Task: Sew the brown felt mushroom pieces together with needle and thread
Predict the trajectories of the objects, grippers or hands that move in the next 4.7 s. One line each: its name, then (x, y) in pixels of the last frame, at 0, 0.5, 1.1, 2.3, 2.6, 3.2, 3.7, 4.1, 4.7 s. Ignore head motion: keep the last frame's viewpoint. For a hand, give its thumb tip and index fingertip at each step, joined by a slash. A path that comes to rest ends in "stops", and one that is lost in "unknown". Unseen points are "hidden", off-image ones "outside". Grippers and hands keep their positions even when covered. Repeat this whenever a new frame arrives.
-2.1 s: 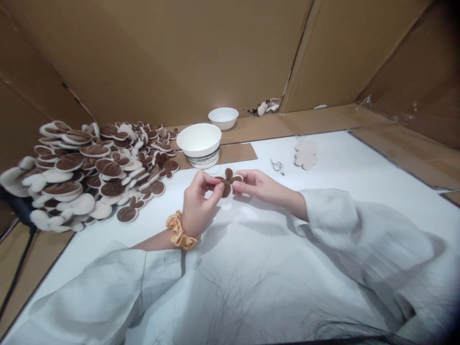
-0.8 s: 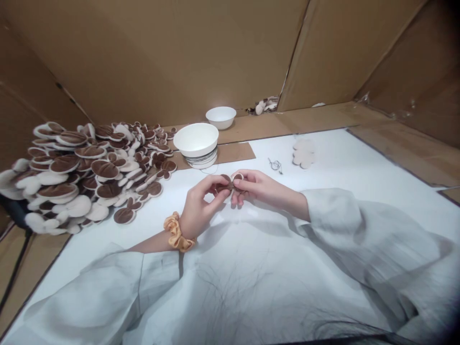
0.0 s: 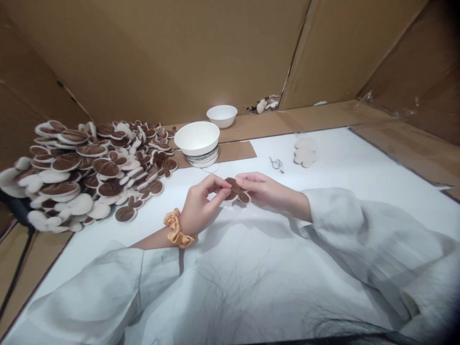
brown and white bunny-shaped felt piece: (236, 191) (231, 179) (232, 184) (221, 178) (224, 181) (224, 184) (227, 188) (228, 194) (226, 196)
left hand: (229, 190)/(229, 189) (225, 185)/(223, 173) (228, 186)/(226, 181) (220, 188)/(217, 171) (219, 187)/(218, 174) (219, 185)/(216, 183) (223, 192)/(220, 188) (224, 192)/(221, 193) (226, 193)/(225, 189)
right hand: (234, 178)/(242, 194) (236, 183)/(238, 179) (232, 187)/(232, 179) (224, 179)/(221, 169) (224, 188)/(222, 177) (226, 190)/(226, 183) (229, 190)/(232, 187) (228, 197)/(234, 195) (227, 197)/(231, 196)

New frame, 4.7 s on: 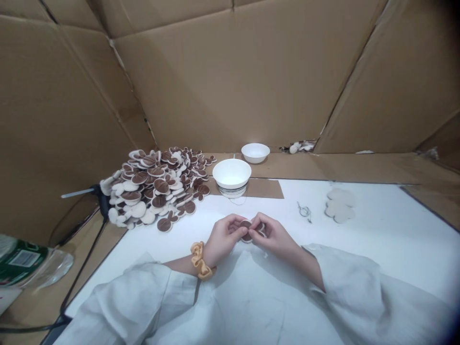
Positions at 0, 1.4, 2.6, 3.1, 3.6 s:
left hand: (250, 228)/(249, 224) (176, 162)/(174, 159) unknown
right hand: (250, 233)/(254, 233) (256, 228)/(257, 233) (303, 218)/(298, 214) (326, 211)/(330, 203) (347, 192)/(342, 198)

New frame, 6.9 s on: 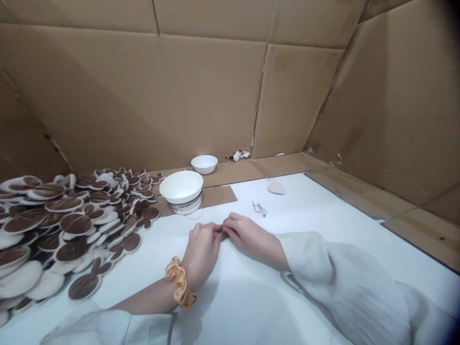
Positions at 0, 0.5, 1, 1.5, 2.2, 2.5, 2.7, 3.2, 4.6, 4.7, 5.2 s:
brown and white bunny-shaped felt piece: (221, 232) (224, 230) (224, 231) (221, 232) (227, 229) stops
left hand: (219, 233)/(224, 235) (217, 234)/(225, 234) (216, 234)/(224, 233) (218, 233)/(224, 235) (217, 233)/(223, 231) (224, 229)/(225, 232) (224, 231)/(227, 233) (224, 227)/(223, 233) stops
right hand: (228, 227)/(223, 237) (229, 225)/(225, 237) (229, 226)/(226, 237) (226, 227)/(221, 238) (238, 225)/(232, 235) (237, 227)/(232, 234) (238, 224)/(239, 235) (239, 221)/(238, 231) (233, 227)/(227, 226) (233, 226)/(227, 230) (229, 230)/(230, 234)

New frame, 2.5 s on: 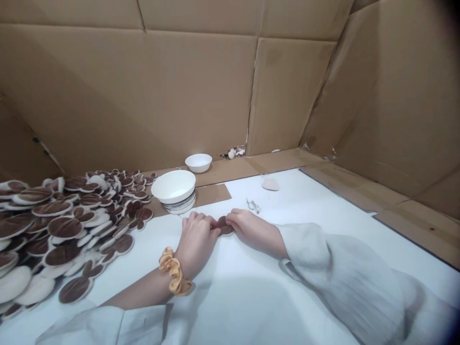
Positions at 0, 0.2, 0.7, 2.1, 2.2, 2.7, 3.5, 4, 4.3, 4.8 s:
right hand: (231, 224)/(226, 232) (232, 222)/(233, 233) (233, 219)/(232, 229) (227, 225)/(221, 224) (227, 224)/(221, 228) (223, 228)/(224, 232) (224, 226)/(223, 229) (230, 227)/(226, 229) (228, 224)/(228, 229) (230, 219)/(224, 226)

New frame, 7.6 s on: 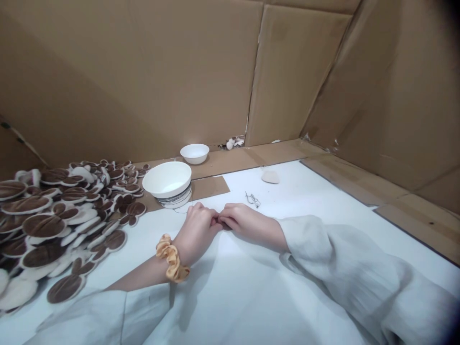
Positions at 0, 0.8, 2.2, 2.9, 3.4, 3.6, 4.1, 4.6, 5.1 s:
right hand: (224, 218)/(223, 231) (237, 212)/(239, 224) (235, 210)/(231, 211) (223, 224)/(218, 234) (240, 220)/(236, 233) (240, 221)/(237, 232) (230, 225)/(235, 233) (230, 224)/(231, 221) (227, 226)/(230, 231)

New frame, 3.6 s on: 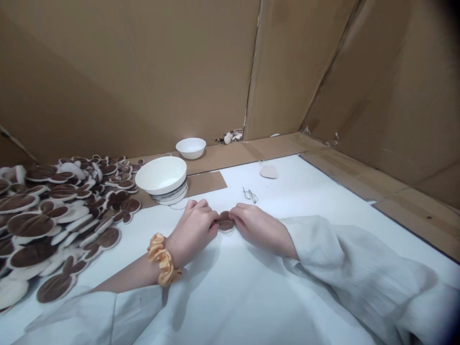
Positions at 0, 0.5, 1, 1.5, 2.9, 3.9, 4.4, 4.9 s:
brown and white bunny-shaped felt piece: (225, 221) (225, 219) (224, 220) (223, 221) (222, 220) (222, 218) (217, 218) (216, 222)
left hand: (217, 223)/(221, 226) (219, 217)/(218, 224) (218, 218)/(218, 223) (218, 218)/(216, 223) (218, 219)/(217, 223) (219, 217)/(219, 221) (170, 204)/(172, 207) (181, 209)/(182, 210)
right hand: (237, 217)/(234, 228) (226, 222)/(231, 229) (227, 220)/(227, 217) (223, 222)/(227, 226) (232, 219)/(229, 223) (221, 219)/(221, 225) (218, 222)/(220, 224) (221, 219)/(220, 229)

